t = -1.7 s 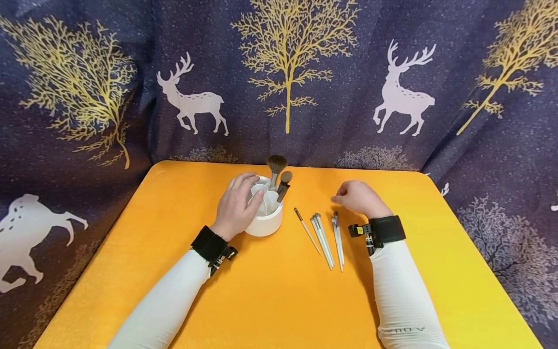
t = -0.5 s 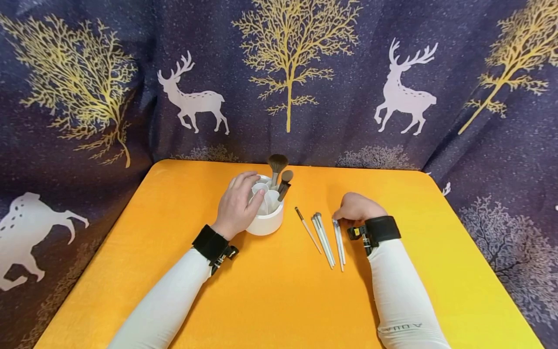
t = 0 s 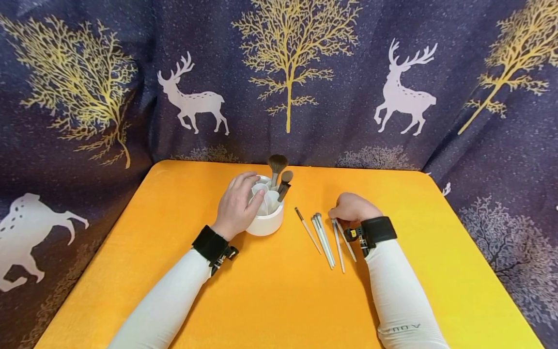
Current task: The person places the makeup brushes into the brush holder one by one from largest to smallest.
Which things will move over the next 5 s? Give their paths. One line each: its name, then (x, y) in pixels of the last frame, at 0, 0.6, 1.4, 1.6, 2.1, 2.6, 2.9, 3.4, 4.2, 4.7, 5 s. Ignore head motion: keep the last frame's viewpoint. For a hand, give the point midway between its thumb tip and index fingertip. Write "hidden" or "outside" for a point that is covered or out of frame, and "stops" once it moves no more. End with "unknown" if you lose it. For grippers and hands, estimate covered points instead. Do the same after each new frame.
slim dark-tipped makeup brush: (344, 238) (341, 225) (332, 200) (331, 197) (330, 190) (331, 184) (329, 181) (322, 181) (304, 182) (294, 186) (291, 187)
right hand: (336, 219) (332, 207) (329, 182) (329, 180) (329, 175) (332, 169) (331, 167) (326, 168) (312, 173) (302, 177) (300, 179)

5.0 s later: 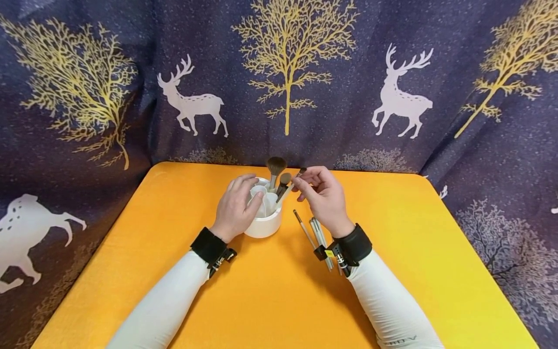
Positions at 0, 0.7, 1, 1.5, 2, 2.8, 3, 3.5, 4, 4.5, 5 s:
slim dark-tipped makeup brush: (289, 188) (264, 182) stops
right hand: (298, 181) (297, 177) (302, 176) (310, 171) (313, 173) (311, 180) (312, 184) (323, 206) (330, 218) (330, 233) (331, 231)

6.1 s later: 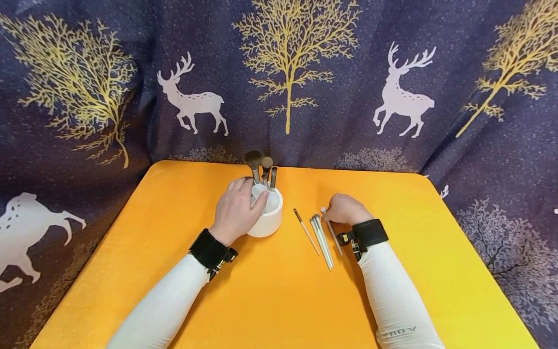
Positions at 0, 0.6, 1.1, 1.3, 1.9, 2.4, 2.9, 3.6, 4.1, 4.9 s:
slim pale-tipped lavender makeup brush: (333, 232) (331, 221) (325, 194) (321, 188) (311, 177) (297, 180) (292, 184) (268, 203) stops
right hand: (328, 219) (326, 209) (323, 182) (321, 176) (315, 170) (302, 178) (295, 180) (296, 178) (305, 175) (310, 186)

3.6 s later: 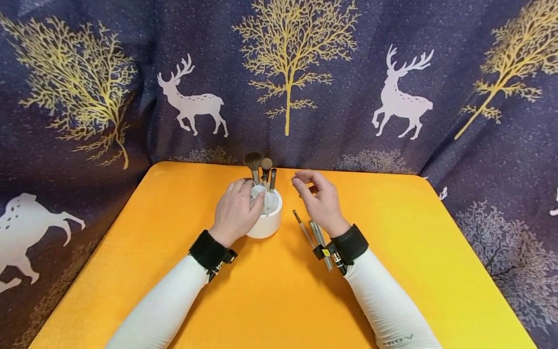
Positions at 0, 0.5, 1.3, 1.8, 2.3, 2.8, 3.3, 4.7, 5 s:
right hand: (295, 179) (304, 176) (309, 187) (313, 201) (322, 216) (321, 222) (319, 229) (315, 228) (316, 223)

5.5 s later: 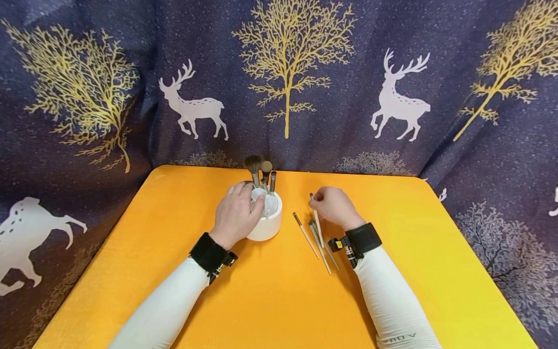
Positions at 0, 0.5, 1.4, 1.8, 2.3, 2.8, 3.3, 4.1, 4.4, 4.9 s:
slim white makeup brush with dark bristles: (317, 221) (314, 202) (311, 190) (308, 188) (303, 186) (295, 189) (286, 194) (270, 210) stops
right hand: (312, 204) (312, 187) (314, 176) (313, 175) (309, 177) (300, 180) (292, 186) (295, 181) (300, 181) (305, 186)

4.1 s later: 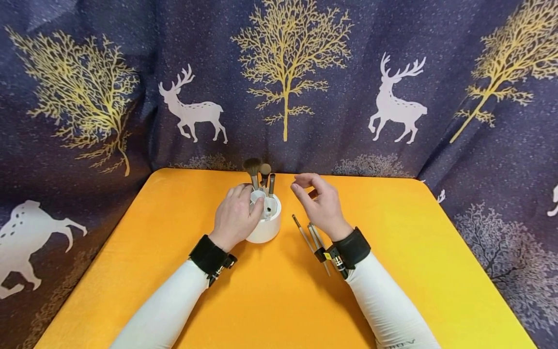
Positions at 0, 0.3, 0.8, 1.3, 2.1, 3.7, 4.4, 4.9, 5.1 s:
thin makeup brush with bronze ferrule: (305, 238) (305, 238) (305, 238) (305, 238) (305, 238) (304, 232) (302, 217) (301, 205) (301, 201)
right hand: (293, 183) (298, 183) (303, 188) (303, 197) (296, 219) (297, 221) (296, 203) (297, 190) (298, 187)

